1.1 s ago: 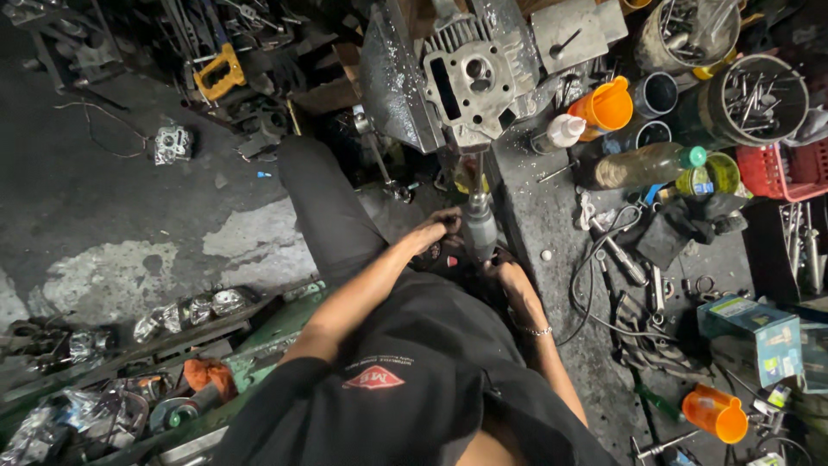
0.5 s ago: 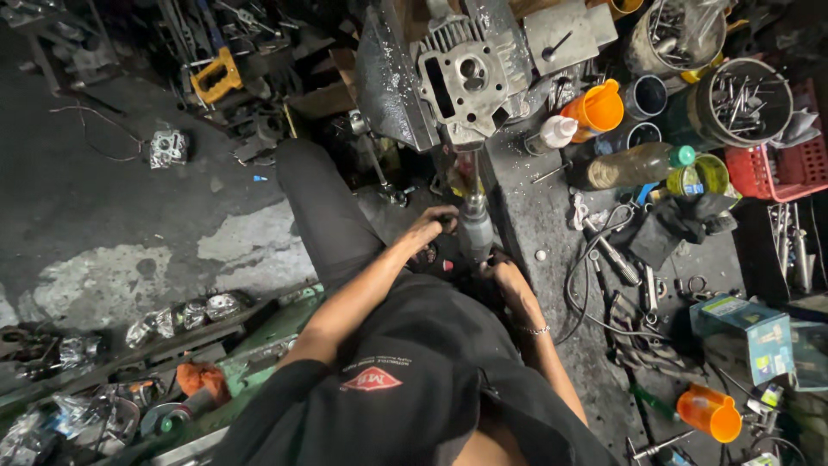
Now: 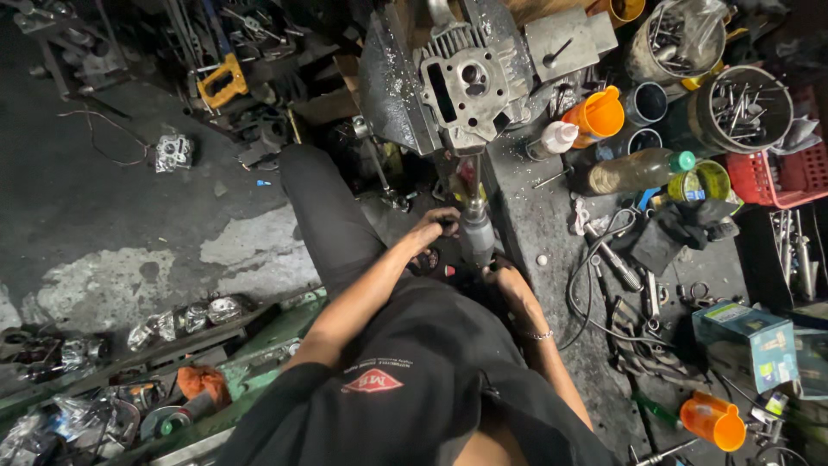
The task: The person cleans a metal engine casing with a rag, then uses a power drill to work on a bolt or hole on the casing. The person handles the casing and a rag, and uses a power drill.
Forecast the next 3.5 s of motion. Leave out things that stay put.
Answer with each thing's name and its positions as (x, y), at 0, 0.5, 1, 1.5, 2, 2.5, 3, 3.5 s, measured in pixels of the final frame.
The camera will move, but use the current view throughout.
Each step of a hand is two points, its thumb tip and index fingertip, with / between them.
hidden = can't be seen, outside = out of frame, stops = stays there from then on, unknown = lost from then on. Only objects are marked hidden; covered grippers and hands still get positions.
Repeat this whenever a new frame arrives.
left hand: (457, 227)/(463, 223) (459, 225)/(466, 220) (458, 226)/(464, 220) (455, 228)/(463, 220) (461, 168)/(481, 148) (472, 148)/(491, 141) (466, 146)/(486, 137) (462, 147)/(484, 144)

